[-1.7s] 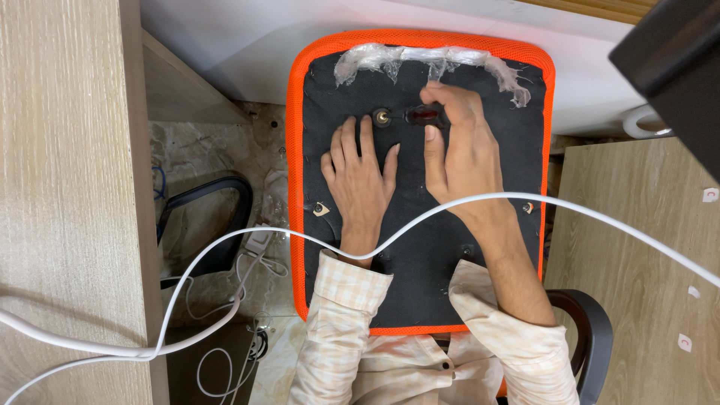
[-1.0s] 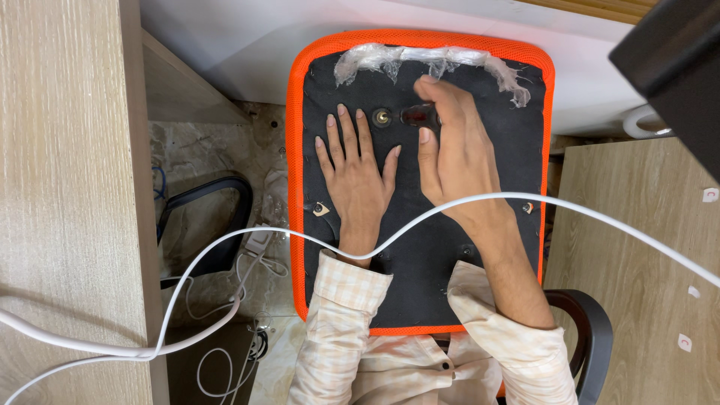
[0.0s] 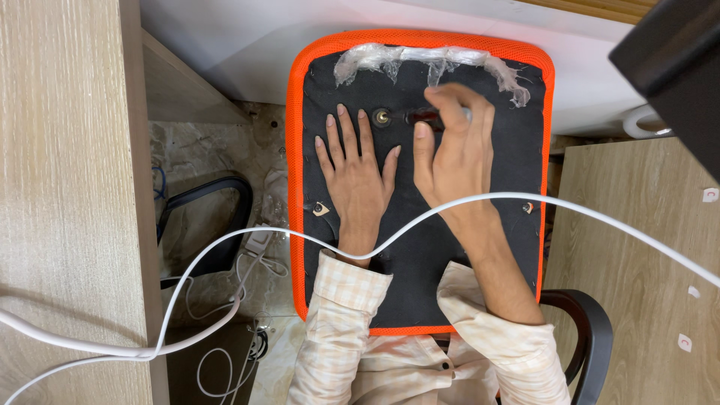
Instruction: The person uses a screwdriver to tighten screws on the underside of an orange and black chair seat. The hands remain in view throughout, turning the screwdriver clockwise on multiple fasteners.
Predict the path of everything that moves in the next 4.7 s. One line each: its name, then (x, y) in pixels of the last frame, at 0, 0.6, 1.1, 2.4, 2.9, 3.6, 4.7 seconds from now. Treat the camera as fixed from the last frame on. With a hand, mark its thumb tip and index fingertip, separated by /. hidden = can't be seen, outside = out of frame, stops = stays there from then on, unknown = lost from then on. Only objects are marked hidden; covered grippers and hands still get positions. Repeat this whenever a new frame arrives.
screwdriver with red and black handle: (421, 117) (425, 126) (450, 143) (459, 136) (426, 129) (456, 121) (439, 153)
left hand: (397, 147)/(359, 113) (398, 146)/(359, 113) (397, 145)/(359, 113) (394, 147)/(360, 115) (392, 148)/(359, 115) (395, 147)/(362, 114) (396, 147)/(376, 111)
right hand: (423, 122)/(435, 97) (411, 135)/(444, 108) (467, 152)/(476, 148) (438, 136)/(456, 111) (405, 131)/(414, 111) (460, 140)/(481, 128) (453, 172)/(485, 167)

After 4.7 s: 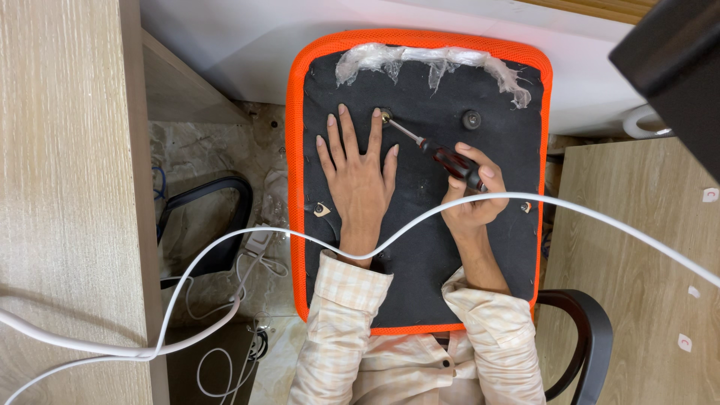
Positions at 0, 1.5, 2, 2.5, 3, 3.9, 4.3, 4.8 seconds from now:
screwdriver with red and black handle: (439, 153) (413, 116) (431, 110) (419, 114) (416, 115) (415, 137) (401, 129) (406, 127)
right hand: (453, 172)/(485, 167) (408, 125)/(421, 85) (435, 114)/(458, 70) (421, 119)/(433, 88) (412, 117)/(432, 84) (378, 139)/(387, 105) (388, 134)/(402, 109) (403, 135)/(413, 111)

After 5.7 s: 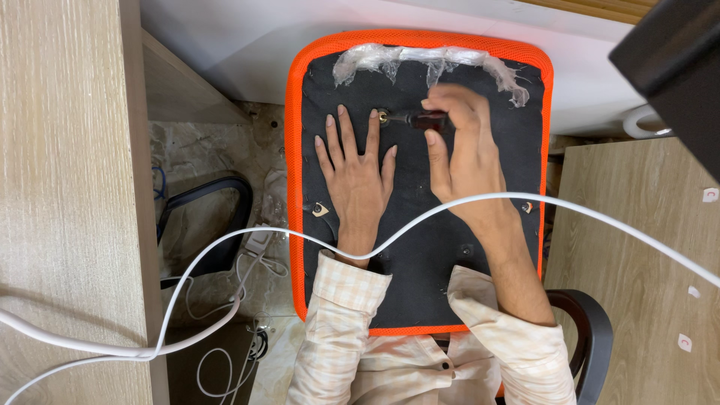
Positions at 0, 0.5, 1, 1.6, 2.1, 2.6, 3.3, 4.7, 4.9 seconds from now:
screwdriver with red and black handle: (423, 119) (423, 119) (431, 115) (429, 116) (409, 127) (415, 120) (421, 123) (409, 137) (430, 140)
right hand: (425, 133)/(440, 110) (410, 124)/(441, 98) (436, 116)/(453, 98) (429, 128)/(457, 93) (388, 141)/(419, 108) (417, 130)/(436, 106) (418, 131)/(440, 111) (398, 151)/(429, 130) (433, 152)/(465, 136)

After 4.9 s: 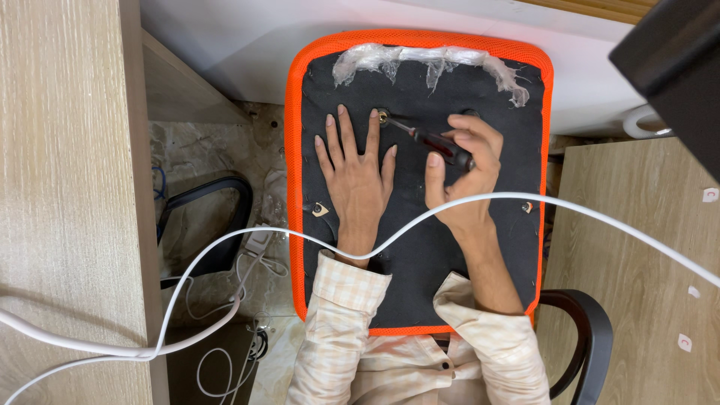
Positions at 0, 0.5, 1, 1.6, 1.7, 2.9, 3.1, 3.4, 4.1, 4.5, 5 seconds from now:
screwdriver with red and black handle: (431, 141) (449, 147) (452, 141) (447, 140) (444, 146) (440, 152) (442, 152) (445, 158) (443, 157) (438, 160) (519, 148)
right hand: (433, 153)/(465, 137) (461, 168)/(492, 148) (469, 156)/(502, 135) (469, 158)/(498, 136) (458, 161)/(485, 141) (446, 164)/(484, 148) (451, 166)/(492, 147) (452, 173)/(490, 165) (452, 178)/(490, 169) (447, 180)/(481, 175) (541, 171)/(588, 159)

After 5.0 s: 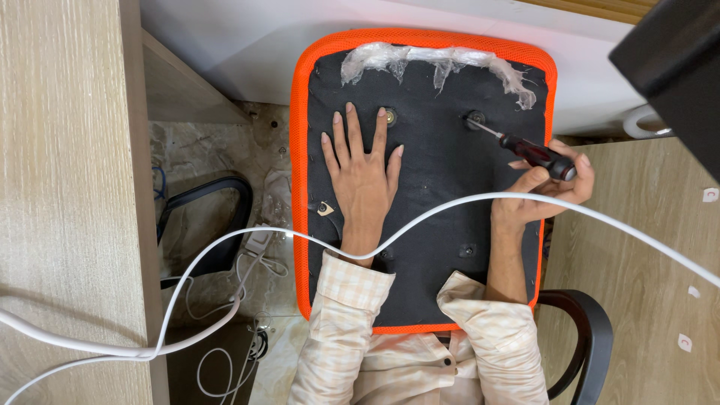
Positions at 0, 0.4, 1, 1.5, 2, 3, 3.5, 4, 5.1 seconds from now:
screwdriver with red and black handle: (521, 147) (536, 153) stops
right hand: (543, 170)/(590, 158) (562, 174)/(605, 162) (562, 176)/(604, 168) (546, 163)/(616, 162) (541, 155)/(610, 154) (545, 159)/(614, 163) (540, 159)/(609, 160) (539, 162)/(605, 166) (544, 163)/(614, 167)

